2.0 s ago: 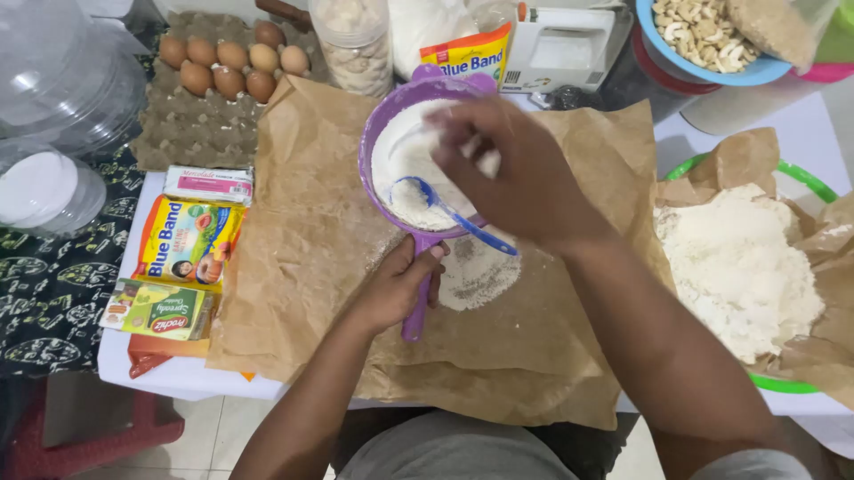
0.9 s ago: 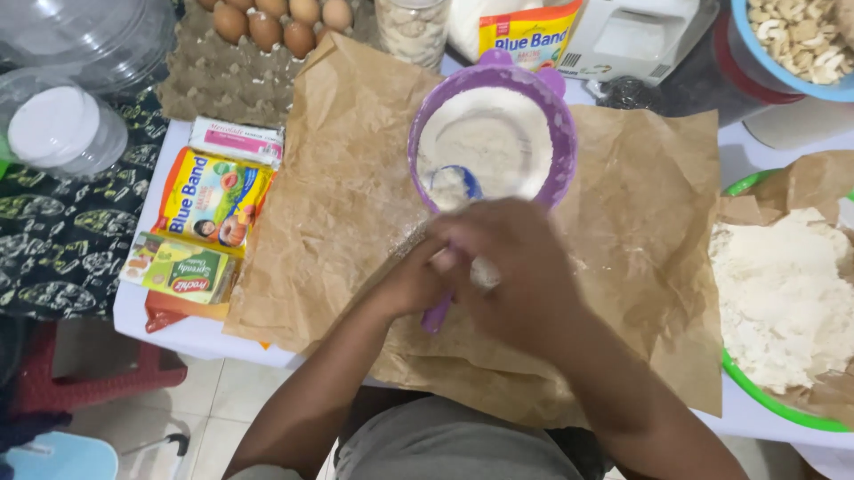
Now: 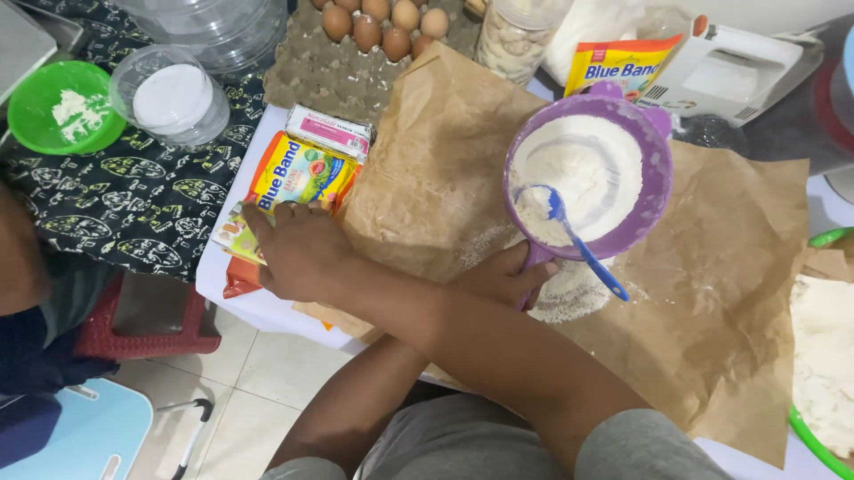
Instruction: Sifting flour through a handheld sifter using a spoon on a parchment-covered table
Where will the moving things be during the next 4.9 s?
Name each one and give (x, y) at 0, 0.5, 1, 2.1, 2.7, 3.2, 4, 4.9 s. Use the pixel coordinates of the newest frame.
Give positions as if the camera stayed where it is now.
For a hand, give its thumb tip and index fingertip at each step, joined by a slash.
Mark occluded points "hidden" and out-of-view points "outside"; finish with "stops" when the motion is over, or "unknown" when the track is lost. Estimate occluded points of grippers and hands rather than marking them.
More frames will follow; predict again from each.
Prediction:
purple flour sifter: (586, 177) (590, 180) (586, 182) (612, 203) (604, 209) (614, 230) stops
blue plastic spoon: (574, 237) (574, 237) (574, 237) (642, 260) (628, 298) (669, 228) (664, 247) (638, 307)
green Prochiz cheese box: (243, 232) (346, 215) (378, 237) (400, 244) stops
left hand: (553, 267)/(538, 283) (558, 270)/(543, 287) (551, 267)/(534, 286) (571, 297)/(563, 309) (566, 297)/(559, 312) (573, 327)/(567, 338) stops
right hand: (263, 270)/(250, 209) (360, 256)/(350, 189) (382, 288)/(372, 226) (657, 274)/(651, 257) (636, 336)/(630, 318) (663, 268)/(663, 250) (666, 287)/(661, 267) (640, 333)/(629, 324)

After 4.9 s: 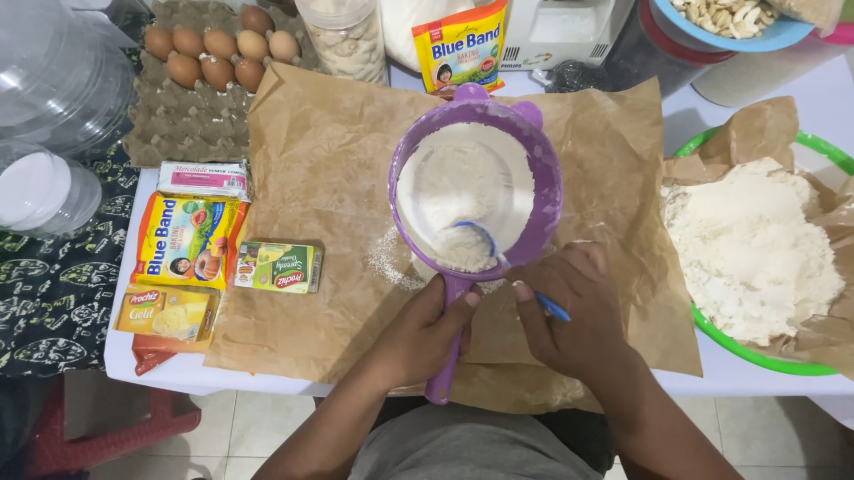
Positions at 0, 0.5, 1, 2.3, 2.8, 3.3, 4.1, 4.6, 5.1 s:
purple flour sifter: (474, 188) (478, 193) (477, 198) (474, 200) (479, 193) (451, 178) (470, 191) stops
blue plastic spoon: (500, 260) (458, 216) (517, 171) (479, 180) (538, 180) (515, 237) (462, 182) (474, 206) (510, 172)
left hand: (471, 294)/(470, 312) (475, 297)/(474, 316) (474, 302)/(464, 319) (481, 306)/(478, 323) (479, 299)/(482, 318) (457, 286)/(465, 295) (475, 295)/(477, 311) stops
right hand: (515, 284)/(506, 278) (474, 253)/(459, 231) (526, 204)/(513, 179) (488, 204)/(475, 190) (545, 199)/(538, 193) (524, 263)/(517, 253) (473, 213)/(456, 198) (487, 226)/(478, 220) (520, 201)/(513, 183)

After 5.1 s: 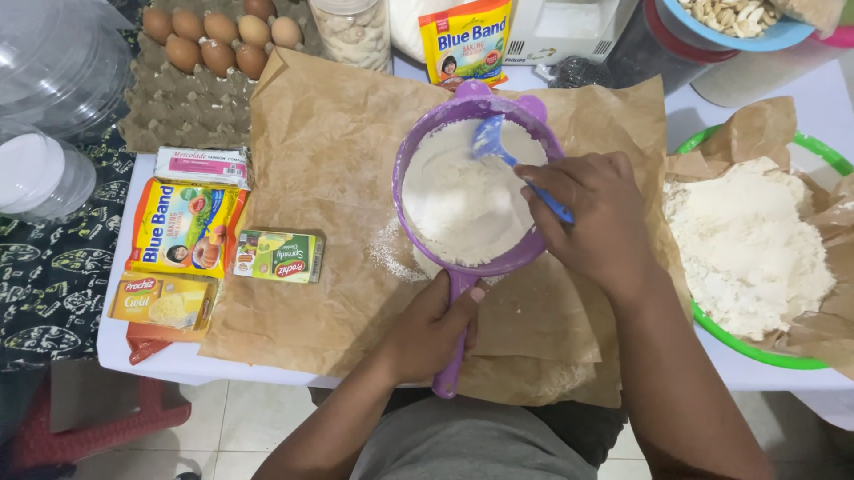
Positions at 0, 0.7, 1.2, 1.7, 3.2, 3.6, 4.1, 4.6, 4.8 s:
purple flour sifter: (476, 187) (484, 185) (486, 185) (475, 183) (492, 195) (479, 195) (489, 203) (480, 201) (479, 200)
blue plastic spoon: (515, 165) (529, 174) (550, 213) (516, 254) (465, 201) (485, 199) (467, 195) (499, 142) (480, 198)
left hand: (476, 289)/(480, 306) (481, 289)/(485, 300) (481, 284)/(483, 300) (475, 285)/(479, 298) (491, 299)/(488, 322) (485, 297)/(485, 318) (494, 312)/(493, 320) (485, 304)/(478, 319) (480, 302)/(483, 318)
right hand: (526, 194)/(519, 176) (535, 205)/(533, 180) (548, 240)/(548, 230) (509, 280)/(514, 269) (448, 216)/(464, 205) (478, 190)/(485, 195) (456, 148)/(483, 181) (524, 94)/(519, 122) (479, 150)/(483, 175)

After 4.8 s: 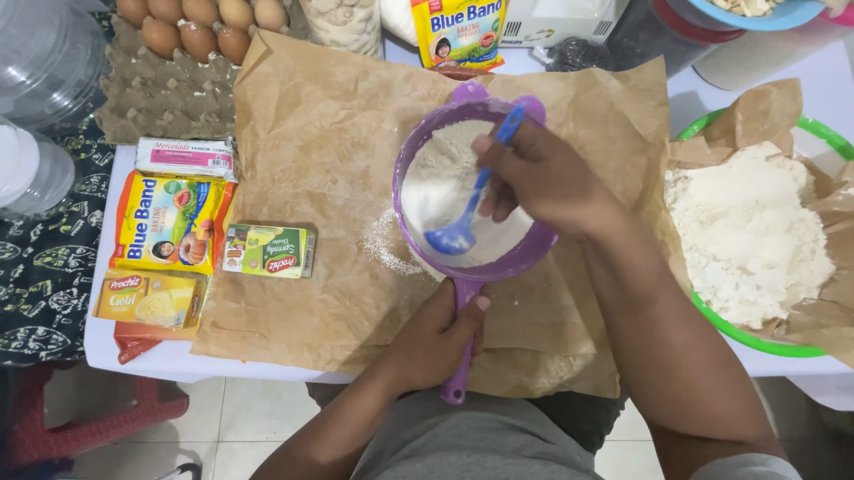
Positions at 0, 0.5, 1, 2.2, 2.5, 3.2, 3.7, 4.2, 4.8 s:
purple flour sifter: (476, 191) (481, 203) (489, 196) (500, 193) (494, 184) (507, 182) (498, 184) (494, 186) (492, 175)
blue plastic spoon: (478, 189) (513, 128) (480, 185) (530, 141) (567, 151) (581, 194) (542, 226) (533, 200) (530, 181)
left hand: (479, 296)/(481, 312) (483, 303)/(485, 321) (490, 299)/(490, 315) (503, 302)/(499, 312) (498, 293)/(495, 302) (506, 296)/(507, 295) (496, 294)/(500, 308) (488, 293)/(487, 309) (481, 279)/(483, 295)
right hand: (476, 139)/(481, 165) (544, 89)/(534, 109) (503, 140)/(495, 162) (543, 133)/(550, 143) (586, 162)/(574, 158) (581, 228)/(576, 208) (542, 262)/(548, 253) (535, 243)/(532, 214) (534, 222)/(531, 195)

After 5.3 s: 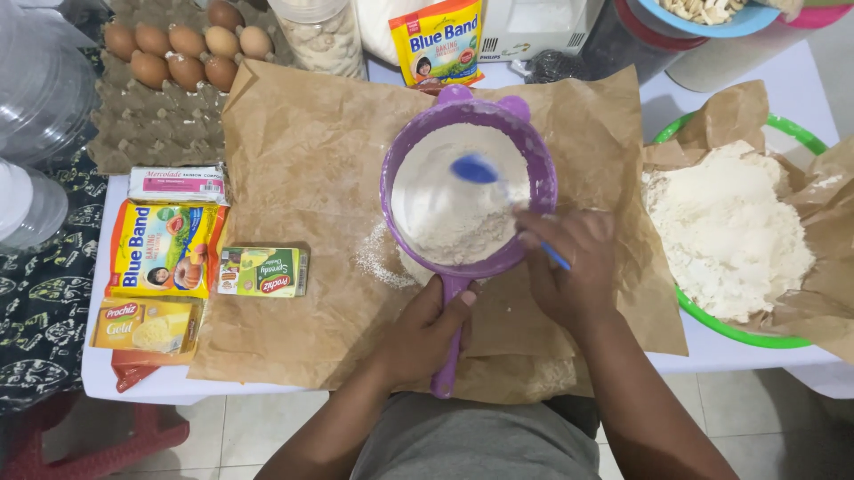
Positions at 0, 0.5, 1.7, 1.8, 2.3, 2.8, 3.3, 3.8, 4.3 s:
purple flour sifter: (468, 189) (463, 191) (457, 191) (461, 191) (463, 196) (481, 207) (489, 210) (478, 206) (467, 196)
blue plastic spoon: (508, 200) (510, 184) (480, 246) (500, 203) (517, 246) (471, 238) (484, 200) (514, 178) (490, 271)
left hand: (467, 291)/(469, 305) (466, 295)/(471, 311) (458, 291)/(457, 306) (459, 294)/(459, 311) (466, 294)/(469, 312) (481, 308)/(485, 319) (492, 313)/(488, 330) (481, 311)/(474, 330) (457, 297)/(459, 314)
right hand: (521, 239)/(514, 216) (516, 214)/(508, 193) (501, 267)/(482, 248) (519, 238)/(506, 212) (528, 266)/(527, 265) (503, 229)/(479, 234) (499, 225)/(483, 205) (524, 214)/(516, 182) (510, 297)/(496, 276)

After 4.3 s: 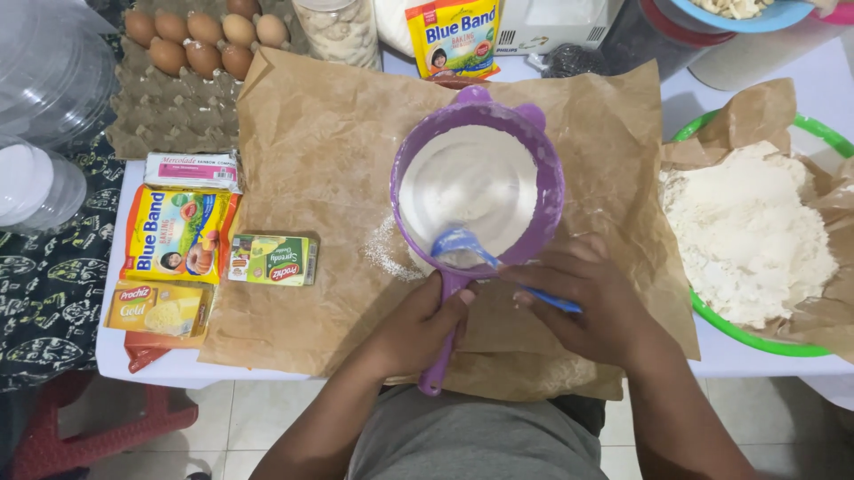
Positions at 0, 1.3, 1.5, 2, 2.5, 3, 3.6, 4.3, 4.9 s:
purple flour sifter: (476, 189) (504, 198) (491, 195) (475, 190) (478, 201) (501, 222) (484, 204) stops
blue plastic spoon: (498, 265) (505, 222) (499, 224) (542, 207) (543, 189) (524, 155) (440, 222) (508, 251) (482, 224)
left hand: (463, 291)/(465, 308) (483, 299)/(484, 316) (477, 296)/(475, 311) (465, 295)/(463, 312) (471, 306)/(475, 313) (494, 325)/(493, 328) (469, 314)/(469, 329) (463, 299)/(459, 324) (475, 300)/(472, 321)
right hand: (518, 292)/(504, 271) (533, 230)/(521, 217) (534, 217)/(516, 216) (575, 169)/(564, 209) (544, 157)/(551, 187) (516, 129)/(528, 136) (438, 277)/(449, 260) (544, 281)/(526, 277) (497, 230)/(493, 224)

